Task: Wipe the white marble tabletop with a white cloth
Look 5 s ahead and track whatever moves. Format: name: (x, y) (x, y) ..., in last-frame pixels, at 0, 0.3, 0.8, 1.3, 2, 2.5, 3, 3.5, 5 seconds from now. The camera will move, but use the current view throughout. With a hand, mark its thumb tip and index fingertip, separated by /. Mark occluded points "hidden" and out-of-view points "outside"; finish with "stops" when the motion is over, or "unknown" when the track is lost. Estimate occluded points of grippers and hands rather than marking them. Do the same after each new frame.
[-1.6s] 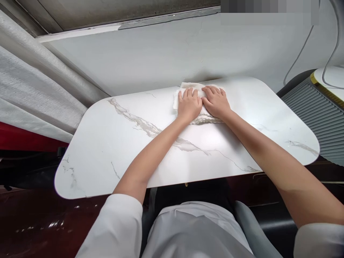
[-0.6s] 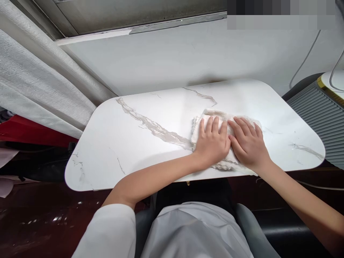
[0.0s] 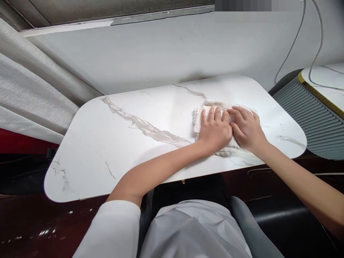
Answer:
white cloth: (226, 129) (219, 108) (210, 94) (208, 90) (214, 90) (221, 93) (229, 109) (244, 128) (275, 136)
left hand: (228, 124)/(225, 112) (218, 102)/(220, 96) (210, 84)/(211, 82) (206, 81)/(209, 78) (216, 80)/(213, 76) (221, 87)/(218, 80) (231, 102)/(227, 94) (248, 124)/(243, 111) (279, 129)/(272, 116)
right hand: (232, 122)/(224, 111) (225, 103)/(219, 94) (215, 87)/(209, 82) (212, 80)/(209, 77) (218, 81)/(213, 75) (224, 85)/(219, 81) (235, 102)/(229, 94) (251, 121)/(244, 112) (282, 125)/(283, 113)

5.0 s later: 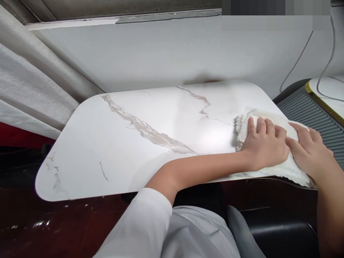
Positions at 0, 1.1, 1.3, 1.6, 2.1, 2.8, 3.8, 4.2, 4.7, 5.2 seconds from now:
white cloth: (277, 147) (246, 100) (245, 97) (243, 95) (240, 92) (245, 97) (266, 156) (252, 157) (230, 138) (221, 113)
left hand: (282, 140)/(275, 126) (250, 92)/(244, 90) (248, 90)/(244, 88) (246, 87)/(243, 85) (243, 83)/(241, 81) (246, 92)/(242, 86) (270, 142)/(265, 142) (257, 141)/(250, 141) (238, 122)/(231, 117) (225, 100)/(219, 96)
right hand: (285, 136)/(286, 123) (251, 92)/(252, 85) (249, 90)/(251, 84) (247, 87)/(249, 82) (245, 81)/(249, 79) (251, 90)/(254, 84) (283, 147)/(279, 131) (266, 146)/(265, 133) (243, 125)/(241, 113) (232, 100)/(229, 94)

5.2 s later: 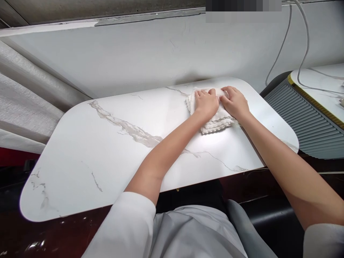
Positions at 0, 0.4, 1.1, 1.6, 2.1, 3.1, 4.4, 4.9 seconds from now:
white cloth: (212, 110) (209, 99) (201, 93) (195, 95) (199, 104) (204, 154) (177, 121) (173, 103)
left hand: (215, 96)/(210, 93) (210, 89)/(207, 85) (202, 81)/(200, 80) (196, 83)/(193, 80) (197, 94)/(192, 88) (207, 146)/(200, 131) (176, 109)/(174, 105) (167, 94)/(171, 88)
right hand: (222, 96)/(219, 90) (216, 87)/(215, 84) (206, 77)/(207, 76) (200, 81)/(200, 78) (203, 93)/(202, 86) (211, 142)/(208, 124) (181, 108)/(181, 101) (177, 90)/(175, 89)

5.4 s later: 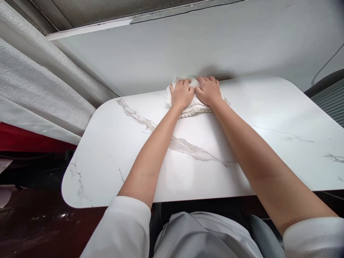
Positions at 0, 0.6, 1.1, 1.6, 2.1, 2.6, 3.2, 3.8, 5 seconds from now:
white cloth: (193, 97) (189, 96) (182, 99) (182, 120) (180, 159) (173, 176) (167, 160) (169, 118) (170, 100)
left hand: (189, 86)/(192, 82) (184, 85)/(187, 81) (177, 90)/(181, 85) (180, 111)/(181, 103) (178, 151)/(179, 135) (173, 172)/(174, 151) (164, 152)/(166, 138) (165, 110)/(171, 105) (166, 95)/(171, 91)
right hand: (197, 84)/(195, 83) (190, 82)/(190, 82) (185, 88)/(185, 84) (186, 112)/(186, 102) (181, 154)/(177, 134) (176, 177)/(170, 152) (169, 155)/(164, 136) (172, 111)/(169, 103) (172, 93)/(170, 89)

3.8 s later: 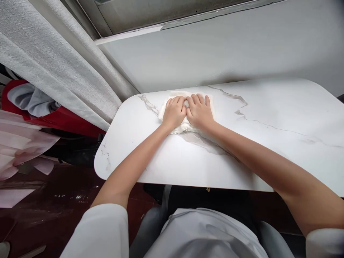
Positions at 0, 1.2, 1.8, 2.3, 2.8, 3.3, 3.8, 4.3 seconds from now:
white cloth: (185, 113) (187, 98) (188, 96) (188, 95) (188, 94) (184, 94) (175, 97) (174, 110)
left hand: (182, 105)/(188, 101) (184, 92)/(189, 89) (184, 90)/(189, 87) (184, 89)/(189, 86) (185, 87)/(189, 84) (181, 87)/(186, 85) (171, 91)/(175, 88) (169, 104)/(174, 101)
right hand: (189, 107)/(186, 100) (190, 91)/(188, 87) (191, 89)/(188, 85) (190, 87)/(188, 85) (190, 85)/(189, 84) (186, 84)/(186, 85) (175, 90)/(177, 88) (175, 108)/(175, 99)

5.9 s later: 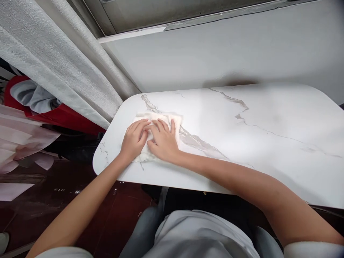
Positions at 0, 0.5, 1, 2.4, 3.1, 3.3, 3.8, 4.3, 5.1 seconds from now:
white cloth: (153, 137) (167, 106) (168, 98) (152, 99) (136, 114) (132, 120) (126, 138) (117, 158) (138, 121)
left hand: (146, 130)/(153, 124) (163, 101)/(168, 98) (163, 93)/(168, 90) (141, 92)/(145, 89) (122, 107)/(126, 105) (119, 114)/(124, 111) (110, 133)/(118, 127) (99, 154)/(108, 143) (132, 116)/(134, 108)
right hand: (151, 137)/(146, 130) (171, 104)/(170, 98) (171, 94)/(172, 91) (151, 96)/(153, 89) (133, 115)/(137, 104) (130, 121)/(134, 109) (120, 142)/(125, 127) (104, 169)/(109, 150) (139, 113)/(140, 108)

